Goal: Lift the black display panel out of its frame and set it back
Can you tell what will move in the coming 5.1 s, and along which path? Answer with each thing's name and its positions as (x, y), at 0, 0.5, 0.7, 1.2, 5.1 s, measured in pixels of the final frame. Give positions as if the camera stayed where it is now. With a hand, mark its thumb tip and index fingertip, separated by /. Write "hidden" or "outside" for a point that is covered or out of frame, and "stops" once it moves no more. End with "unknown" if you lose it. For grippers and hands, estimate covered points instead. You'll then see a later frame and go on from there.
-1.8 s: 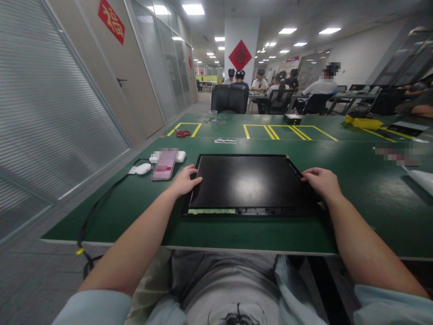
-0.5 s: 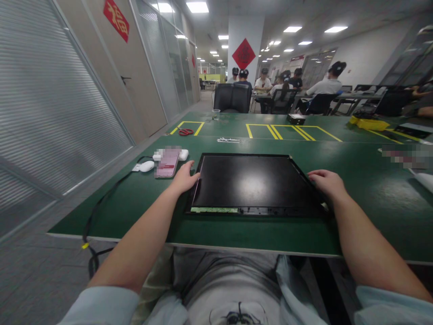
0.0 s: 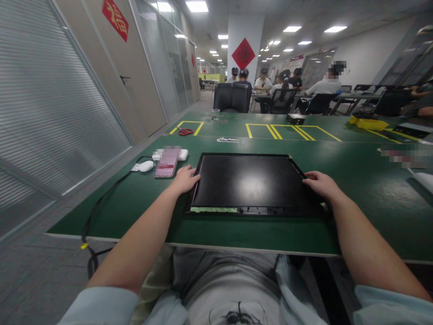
black display panel: (252, 179) (252, 176) (251, 175) (251, 176) (340, 161)
left hand: (199, 176)/(199, 172) (199, 171)/(201, 163) (199, 169)/(199, 161) (199, 170)/(197, 161) (205, 176)/(206, 173)
right hand: (302, 180)/(303, 177) (301, 181)/(302, 178) (301, 181)/(302, 178) (302, 181)/(303, 177) (343, 167)/(356, 170)

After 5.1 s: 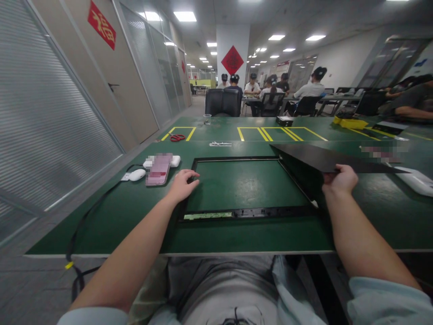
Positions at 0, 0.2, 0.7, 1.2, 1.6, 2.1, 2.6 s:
black display panel: (326, 160) (320, 157) (315, 158) (314, 158) (312, 157) (310, 157) (299, 156)
right hand: (330, 165)/(341, 168) (324, 168)/(333, 167) (319, 169)/(326, 169) (316, 169)/(321, 168) (312, 169)/(317, 167) (308, 168)/(312, 166) (301, 169)/(299, 166)

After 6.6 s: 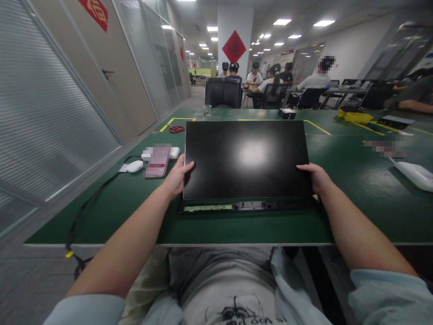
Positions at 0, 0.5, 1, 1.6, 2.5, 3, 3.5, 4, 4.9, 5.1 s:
left hand: (198, 164)/(193, 153) (200, 168)/(195, 157) (201, 168)/(196, 158) (202, 171)/(196, 159) (203, 172)/(197, 157) (203, 174)/(197, 162) (204, 174)/(198, 162) (204, 174)/(198, 162) (203, 173)/(197, 158) (204, 173)/(198, 158)

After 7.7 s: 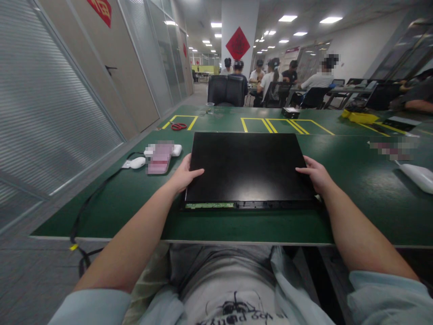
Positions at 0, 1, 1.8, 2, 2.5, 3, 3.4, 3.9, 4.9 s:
black display panel: (248, 165) (247, 167) (246, 172) (246, 172) (247, 173) (247, 172) (246, 174) stops
left hand: (205, 170)/(200, 153) (203, 172)/(197, 156) (204, 175)/(198, 166) (205, 175)/(198, 166) (206, 177)/(200, 168) (204, 176)/(199, 167) (203, 176)/(200, 168) (198, 173)/(197, 162) (194, 172)/(196, 166)
right hand: (294, 170)/(294, 157) (291, 170)/(292, 161) (287, 173)/(290, 167) stops

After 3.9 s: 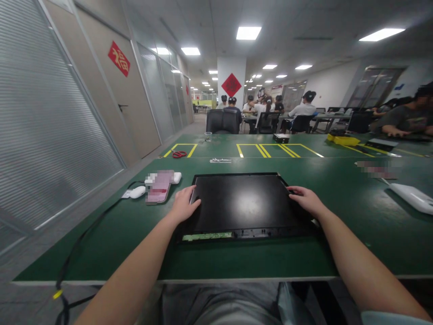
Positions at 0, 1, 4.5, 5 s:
left hand: (197, 200)/(197, 189) (193, 199)/(195, 193) (190, 200)/(189, 195) (184, 197)/(188, 195)

